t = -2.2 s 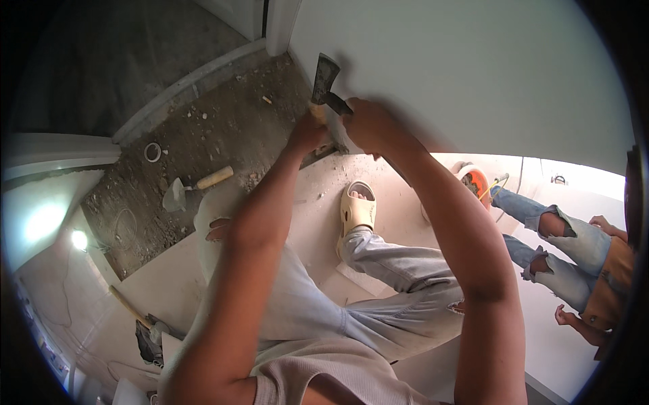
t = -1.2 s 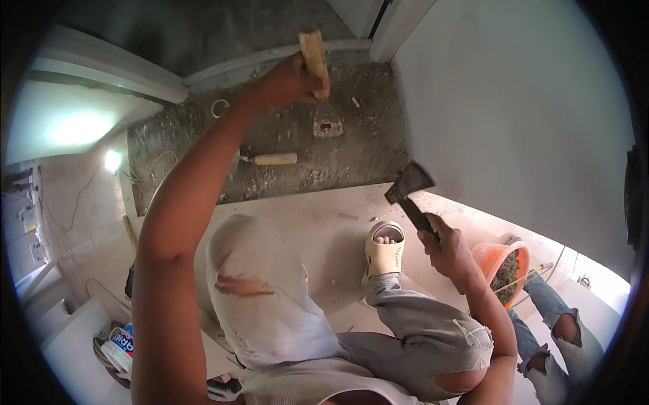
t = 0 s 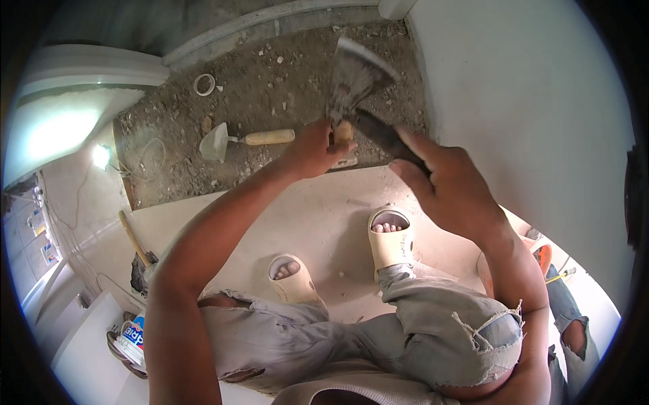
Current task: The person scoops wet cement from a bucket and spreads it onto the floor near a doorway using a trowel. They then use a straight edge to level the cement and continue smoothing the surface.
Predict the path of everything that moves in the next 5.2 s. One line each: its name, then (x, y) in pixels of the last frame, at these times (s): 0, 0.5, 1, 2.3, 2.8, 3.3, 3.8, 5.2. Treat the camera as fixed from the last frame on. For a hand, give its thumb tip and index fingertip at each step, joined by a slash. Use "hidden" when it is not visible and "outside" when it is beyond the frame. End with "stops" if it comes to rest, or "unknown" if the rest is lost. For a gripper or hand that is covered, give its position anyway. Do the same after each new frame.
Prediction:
hatchet with dark handle: (370, 119) (380, 113) (318, 102) (301, 87) (309, 59) (275, 102) (294, 91) (257, 111)
wooden-handled scraper: (344, 140) (355, 136) (296, 133) (253, 130) (271, 133) (274, 139) (268, 148) (240, 145)
left hand: (352, 147)/(341, 119) (357, 147)/(352, 133) (303, 147)/(294, 126) (259, 140)/(256, 123) (277, 143)/(274, 127) (281, 153)/(277, 134) (279, 163)/(279, 150) (247, 159)/(245, 147)
right hand: (400, 165)/(401, 131) (410, 158)/(415, 124) (347, 139)/(354, 110) (320, 122)/(331, 96) (301, 96)/(318, 60) (302, 124)/(305, 92) (308, 142)/(307, 105) (281, 140)/(292, 111)

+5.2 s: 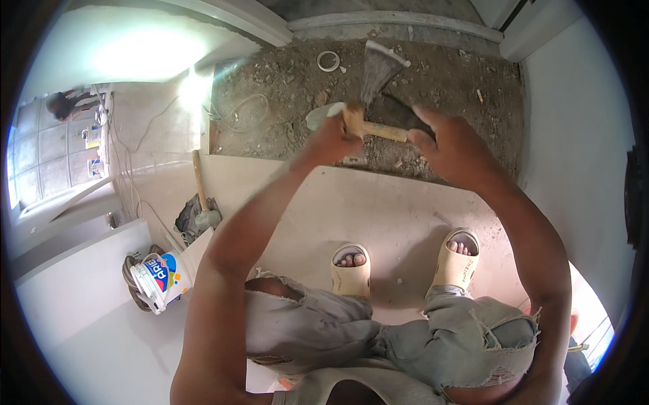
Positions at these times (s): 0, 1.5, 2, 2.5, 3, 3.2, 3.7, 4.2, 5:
hatchet with dark handle: (393, 101) (327, 94) (287, 83) (304, 110) (339, 121) (340, 124) (356, 128) (373, 151) (477, 147)
wooden-handled scraper: (353, 127) (278, 130) (271, 135) (259, 121) (247, 122) (252, 119) (226, 132) (238, 120) (429, 135)
left hand: (356, 141)/(356, 131) (303, 141)/(299, 130) (297, 143)/(295, 133) (286, 124)/(283, 118) (267, 134)/(267, 128) (271, 131)/(272, 124) (248, 139)/(247, 132) (284, 121)/(282, 111) (429, 149)/(414, 125)
right hand: (412, 135)/(422, 113) (353, 124)/(366, 97) (311, 113)/(323, 85) (341, 135)/(347, 118) (367, 147)/(373, 124) (366, 149)/(374, 124) (384, 153)/(387, 125) (402, 176)/(409, 156) (476, 169)/(482, 152)

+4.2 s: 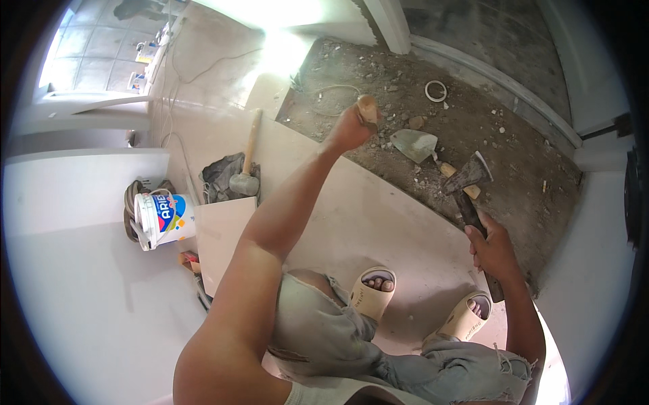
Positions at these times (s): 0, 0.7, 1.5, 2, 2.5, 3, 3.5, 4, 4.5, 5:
hatchet with dark handle: (467, 202) (538, 233) (574, 254) (512, 310) (520, 341) (520, 341) hidden hidden hidden hidden
wooden-handled scraper: (369, 114) (542, 224) (556, 259) (537, 217) (344, 223) (309, 211) (309, 211) (301, 213) (286, 214) (277, 223)
wooden-handled trowel: (434, 159) (434, 159) (434, 159) (434, 159) (434, 159) (465, 162) (474, 150) (528, 150) (533, 141) (549, 106)
left hand: (373, 127)/(374, 117) (492, 213)/(487, 187) (498, 244)/(497, 220) (453, 196)/(455, 178) (307, 222)/(312, 216) (443, 178)/(449, 168) (464, 193)/(468, 178) (341, 235)/(340, 225) (327, 220)/(326, 219) (337, 253)/(338, 244)
right hand: (467, 230)/(475, 212) (522, 247)/(529, 234) (547, 275)/(558, 249) (484, 332)/(492, 327) (460, 359)/(463, 362) (481, 327)/(484, 330) (479, 205)/(481, 187) (514, 172)/(516, 179) (532, 178)/(542, 177) (535, 163)/(544, 156)

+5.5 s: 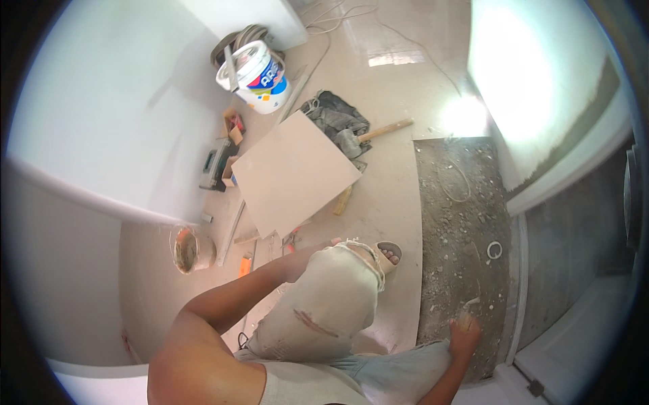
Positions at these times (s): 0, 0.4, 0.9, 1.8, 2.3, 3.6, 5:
wooden-handled trowel: (469, 307) (455, 308) (391, 207) (345, 53) outside (210, 8) (216, 47)
large beige floor tile: (294, 174) (294, 174) (294, 174) (312, 137) (292, 25) (225, 20) (233, 67)
left hand: (326, 274)/(332, 248) (310, 278)/(319, 267) (272, 304)/(283, 318) (271, 193)/(281, 223) (270, 68)/(279, 89) (224, 60)/(231, 66) (242, 84)/(255, 93)
right hand: (455, 322)/(464, 320) (438, 336)/(443, 338) (418, 257)/(416, 283) (371, 114)/(387, 124) outside/(349, 3) (244, 8)/(247, 19) (242, 61)/(248, 60)

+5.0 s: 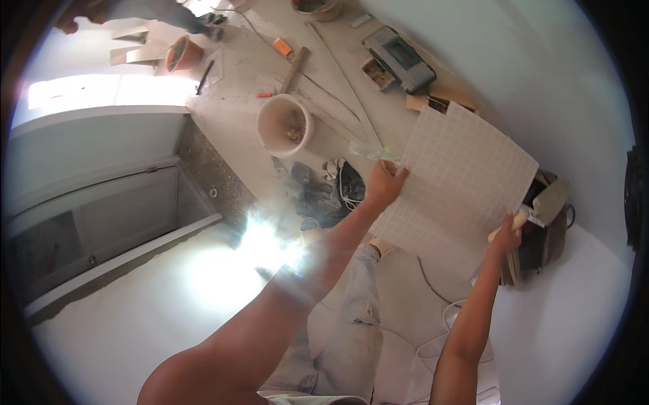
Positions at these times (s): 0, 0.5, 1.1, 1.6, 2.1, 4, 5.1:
wooden-handled trowel: (533, 215) (408, 267) (371, 283) (334, 168) (302, 197) (168, 45) (126, 152)
large beige floor tile: (456, 187) (442, 186) (442, 186) (442, 186) (442, 186) hidden hidden
orange cement bucket: (184, 55) (184, 55) (184, 55) (184, 55) (184, 55) (173, 57) (121, 185)
left hand: (409, 167)/(390, 167) (322, 275)/(317, 266) (314, 295)/(311, 290) (281, 289)/(287, 282) (227, 238)/(237, 243) (60, 120)/(53, 136) (222, 215)/(242, 216)
right hand: (507, 210)/(510, 218) (392, 299)/(402, 296) (362, 319)/(374, 314) (328, 214)/(337, 217) (300, 219)/(302, 212) (164, 57)/(170, 58) (111, 154)/(114, 151)

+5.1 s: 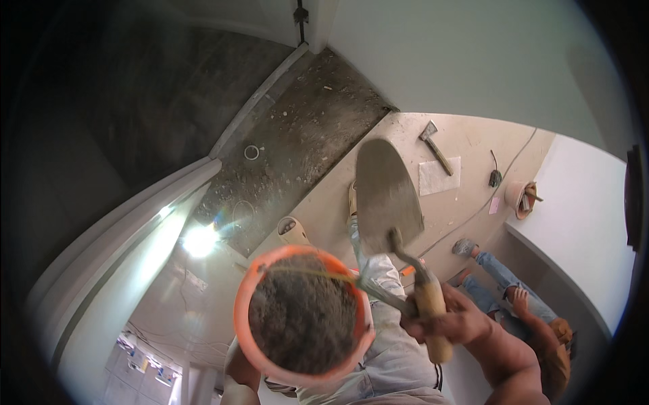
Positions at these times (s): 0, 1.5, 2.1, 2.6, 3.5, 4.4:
wooden-handled trowel: (398, 243) (493, 227) (356, 353) (392, 252) (348, 139) (369, 130)
orange cement bucket: (302, 316) (457, 208) (457, 215) (457, 215) hidden hidden
left hand: (248, 276)/(250, 275) (350, 365)/(321, 347) (346, 391)/(328, 370) (318, 345)/(319, 328) (305, 242)/(314, 210) (281, 181)/(281, 151)
right hand: (408, 329)/(407, 326) (469, 234)/(465, 238) (370, 365)/(373, 352) (380, 284)/(387, 274) (347, 149)/(355, 155) (371, 145)/(380, 143)

